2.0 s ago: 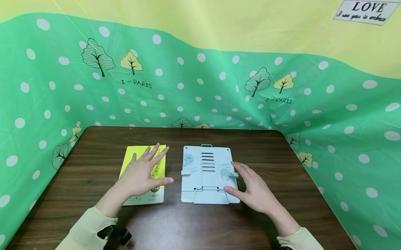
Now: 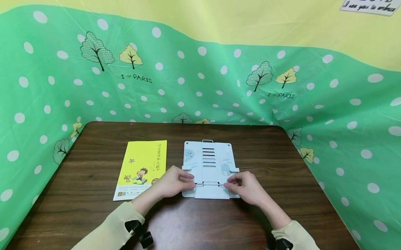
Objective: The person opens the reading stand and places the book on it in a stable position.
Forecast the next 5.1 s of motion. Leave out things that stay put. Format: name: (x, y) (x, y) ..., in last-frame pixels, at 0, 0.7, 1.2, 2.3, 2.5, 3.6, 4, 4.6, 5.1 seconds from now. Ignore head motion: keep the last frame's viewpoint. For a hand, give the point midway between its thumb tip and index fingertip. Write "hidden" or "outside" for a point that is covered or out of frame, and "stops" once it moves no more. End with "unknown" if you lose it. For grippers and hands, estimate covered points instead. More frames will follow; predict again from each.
left hand: (201, 183) (202, 188) (202, 189) (205, 189) (205, 189) (204, 191) (205, 192) stops
right hand: (232, 186) (231, 188) (232, 188) (232, 188) (233, 188) (233, 190) (233, 192) stops

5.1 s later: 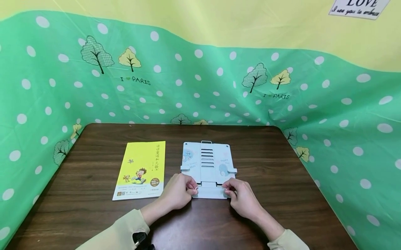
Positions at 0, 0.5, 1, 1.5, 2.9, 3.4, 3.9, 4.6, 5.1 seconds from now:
left hand: (202, 193) (202, 193) (203, 194) (203, 194) (203, 194) (195, 185) (183, 168) (184, 154) (186, 153)
right hand: (231, 192) (231, 193) (231, 193) (231, 194) (234, 194) (241, 190) (249, 173) (245, 158) (241, 156)

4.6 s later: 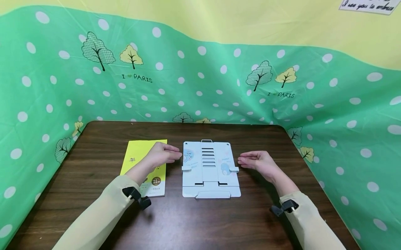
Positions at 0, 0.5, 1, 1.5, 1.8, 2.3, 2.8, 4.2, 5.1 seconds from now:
right hand: (248, 158) (244, 156) (242, 155) (239, 155) (239, 155) (239, 153) (240, 152) (246, 153) (249, 156)

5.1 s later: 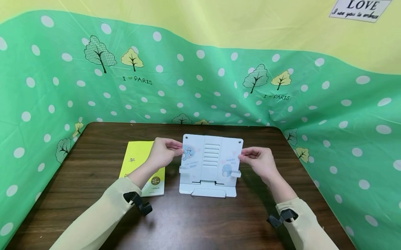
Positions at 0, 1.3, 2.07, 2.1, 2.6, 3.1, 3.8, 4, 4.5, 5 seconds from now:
left hand: (189, 149) (190, 143) (215, 139) (217, 140) (221, 144) (221, 144) (222, 145) (222, 144) stops
right hand: (246, 155) (251, 155) (253, 156) (253, 156) (249, 157) (246, 163) (246, 165) (244, 166) (239, 168) (233, 171)

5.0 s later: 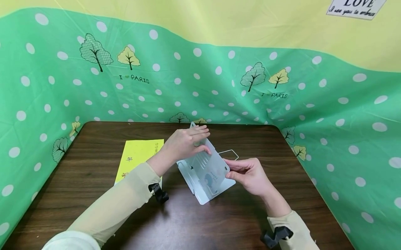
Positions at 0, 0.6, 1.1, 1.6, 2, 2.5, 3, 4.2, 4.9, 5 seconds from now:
light blue folding reading stand: (204, 167) (202, 167) (199, 165) (197, 166) (196, 165) (194, 164) (192, 163) stops
left hand: (216, 143) (212, 143) (209, 142) (207, 141) (206, 139) (206, 138) (204, 135) (199, 149) stops
right hand: (230, 170) (221, 173) (214, 172) (208, 170) (203, 168) (198, 166) (193, 162) (193, 159) (209, 162) (212, 163)

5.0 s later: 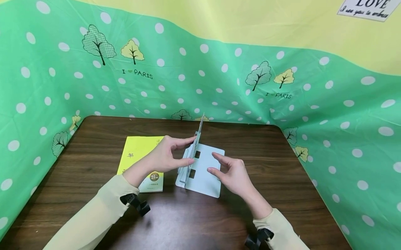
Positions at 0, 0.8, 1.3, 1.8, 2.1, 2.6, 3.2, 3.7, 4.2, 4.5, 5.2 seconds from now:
left hand: (202, 150) (199, 144) (197, 141) (198, 140) (197, 138) (196, 138) (197, 138) stops
right hand: (215, 163) (224, 166) (231, 169) (235, 174) (237, 176) (238, 180) (239, 181) (240, 180) (238, 183) (238, 183) (240, 180)

